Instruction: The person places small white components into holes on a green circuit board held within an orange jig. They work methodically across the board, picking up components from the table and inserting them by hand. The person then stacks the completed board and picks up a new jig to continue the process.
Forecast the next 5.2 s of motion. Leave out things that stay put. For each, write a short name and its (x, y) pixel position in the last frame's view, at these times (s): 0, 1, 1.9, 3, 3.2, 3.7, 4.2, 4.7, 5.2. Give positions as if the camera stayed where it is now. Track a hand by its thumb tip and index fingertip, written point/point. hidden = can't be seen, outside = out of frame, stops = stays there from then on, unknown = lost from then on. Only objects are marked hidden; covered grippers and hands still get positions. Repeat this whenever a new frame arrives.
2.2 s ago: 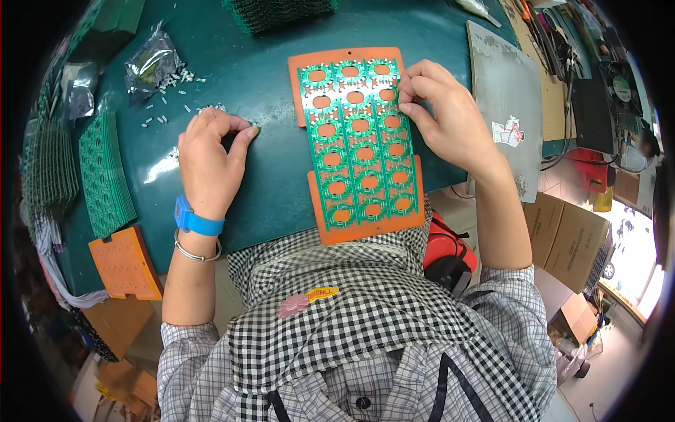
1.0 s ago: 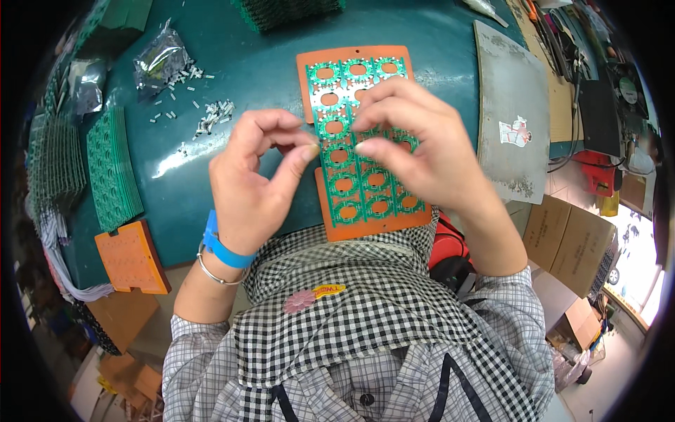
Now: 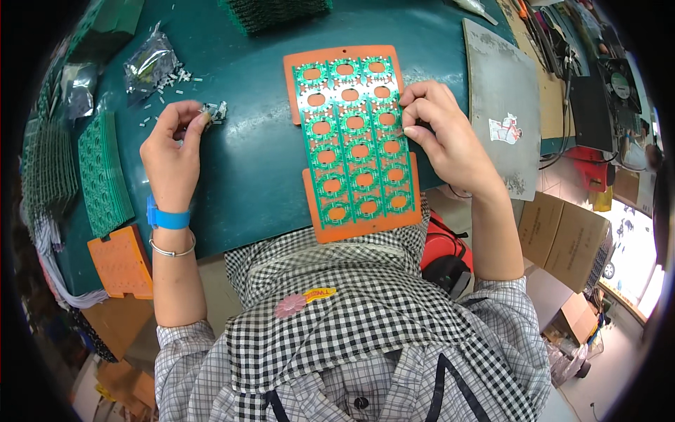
handful of tiny electronic components: hidden (267, 136) (264, 158) (284, 158) (298, 160) (331, 175) (321, 166) (352, 191) (267, 163)
left hand: (200, 114)/(198, 108) (262, 131)/(272, 136) (255, 126)/(277, 123) (268, 145)/(276, 150) (284, 154)/(287, 161) (324, 170)/(320, 174) (309, 157)/(320, 163) (345, 184)/(343, 158) (250, 144)/(269, 125)
right hand: (408, 130)/(415, 126) (398, 136)/(402, 126) (408, 160)/(420, 156) (399, 158)/(408, 148) (396, 162)/(402, 151) (388, 181)/(394, 168) (400, 187)/(408, 179) (360, 194)/(368, 181) (415, 190)/(420, 188)

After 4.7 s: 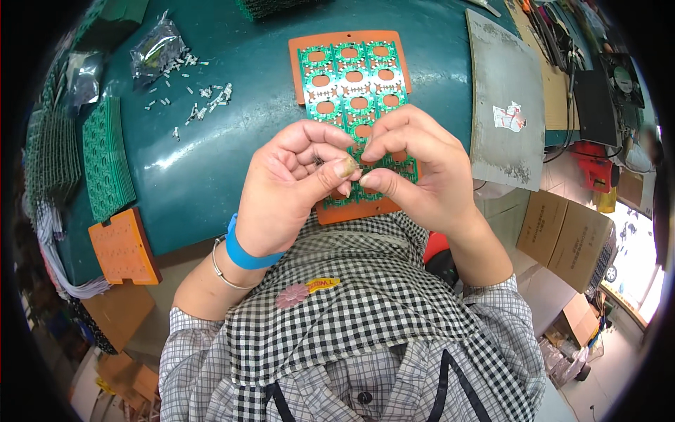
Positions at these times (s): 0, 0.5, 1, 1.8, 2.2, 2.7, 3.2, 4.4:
orange jig with green circuit board: (360, 123) (360, 123) (360, 123) (360, 123) (360, 123) (360, 123) (402, 154) (340, 112)
handful of tiny electronic components: (355, 169) (271, 141) (296, 163) (340, 200) hidden hidden hidden (328, 154)
left hand: (348, 160)/(347, 136) (254, 121)/(274, 104) (251, 126)/(274, 117) (317, 183)/(331, 184) (349, 230)/(352, 237) (365, 236)/(368, 239) (318, 212)/(330, 209) (318, 150)/(326, 144)
right hand: (364, 173)/(372, 158) (420, 173)/(425, 171) (418, 171)/(424, 168) (416, 169)/(422, 167) (408, 168)/(414, 161) (405, 38)/(400, 28) (465, 86)/(458, 104) (341, 158)/(341, 144)

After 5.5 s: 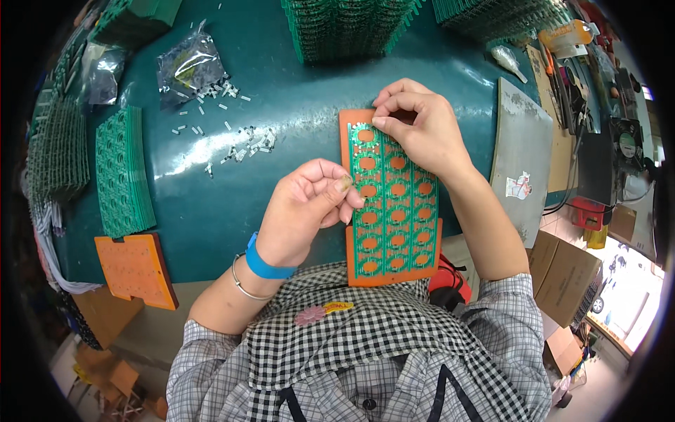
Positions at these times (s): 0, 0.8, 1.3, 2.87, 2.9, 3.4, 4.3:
handful of tiny electronic components: (353, 189) hidden hidden (314, 212) (314, 212) (316, 210) (338, 200)
left hand: (343, 178)/(348, 178) (351, 187)/(356, 184) (350, 186)/(353, 185) (314, 181)/(330, 172) (313, 181)/(329, 172) (311, 179)/(325, 175) (325, 191)/(333, 189)
right hand: (379, 119)/(380, 119) (373, 118)/(375, 115) (378, 138)/(382, 126) (382, 141)/(386, 138) (383, 142)/(386, 138) (381, 142)/(383, 139) (371, 123)/(377, 122)

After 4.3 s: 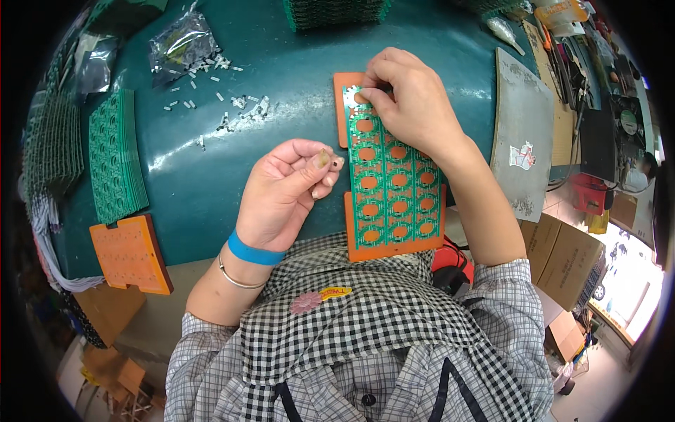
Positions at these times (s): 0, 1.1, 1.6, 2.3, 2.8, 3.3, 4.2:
handful of tiny electronic components: (334, 164) (303, 178) (319, 178) (329, 176) hidden hidden hidden
left hand: (320, 154)/(329, 153) (296, 163)/(309, 136) (310, 169)/(321, 142) (322, 166)/(345, 146) (297, 162)/(316, 143) (308, 169)/(316, 141) (336, 194)/(335, 147)
right hand: (367, 90)/(373, 89) (383, 141)/(387, 137) (377, 138)/(376, 132) (350, 177)/(353, 168) (388, 170)/(394, 165) (384, 169)/(391, 166) (351, 194)/(358, 184)

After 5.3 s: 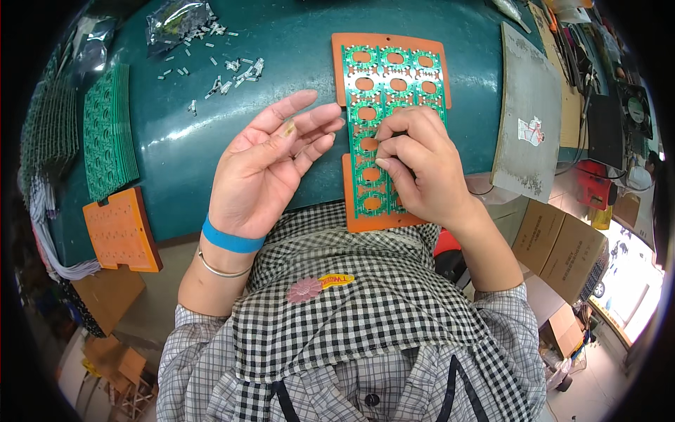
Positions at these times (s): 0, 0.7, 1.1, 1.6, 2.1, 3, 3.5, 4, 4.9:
handful of tiny electronic components: hidden hidden hidden hidden (246, 65) (307, 128) (344, 129) (361, 127) (348, 109)
left hand: (287, 125)/(311, 93) (305, 148)/(338, 91) (253, 82)/(243, 58) (252, 57)/(246, 58) (241, 64)/(254, 55) (293, 113)/(314, 102) (330, 122)/(349, 112) (342, 119)/(345, 115) (333, 104)/(342, 107)
right hand: (381, 160)/(388, 158) (336, 180)/(328, 174) (392, 177)/(395, 170) (388, 193)/(392, 193) (389, 190)/(393, 189) (383, 185)/(390, 175) (362, 137)/(372, 128) (368, 128)/(375, 119) (407, 45)/(410, 43)

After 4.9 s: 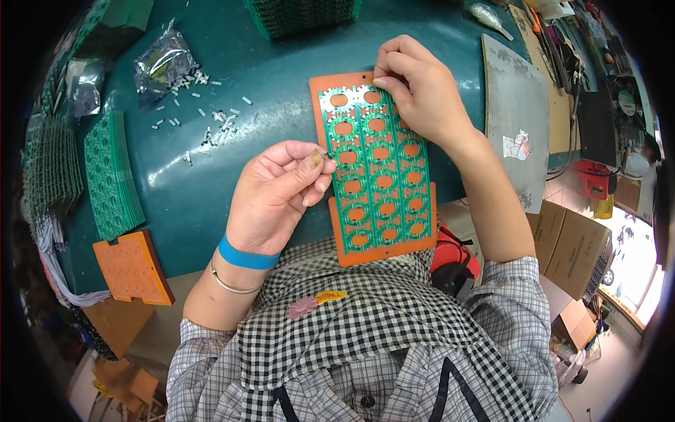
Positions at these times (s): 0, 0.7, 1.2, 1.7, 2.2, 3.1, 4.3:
left hand: (312, 153)/(321, 154) (320, 157)/(333, 155) (313, 154)/(322, 158) (315, 158)/(321, 158) (319, 160)/(327, 162) (289, 158)/(310, 135) (304, 162)/(347, 139)
right hand: (384, 76)/(386, 74) (346, 162)/(348, 150) (388, 105)/(396, 103) (385, 104)/(392, 100) (380, 121)/(381, 110) (390, 137)/(393, 129) (331, 190)/(339, 182)

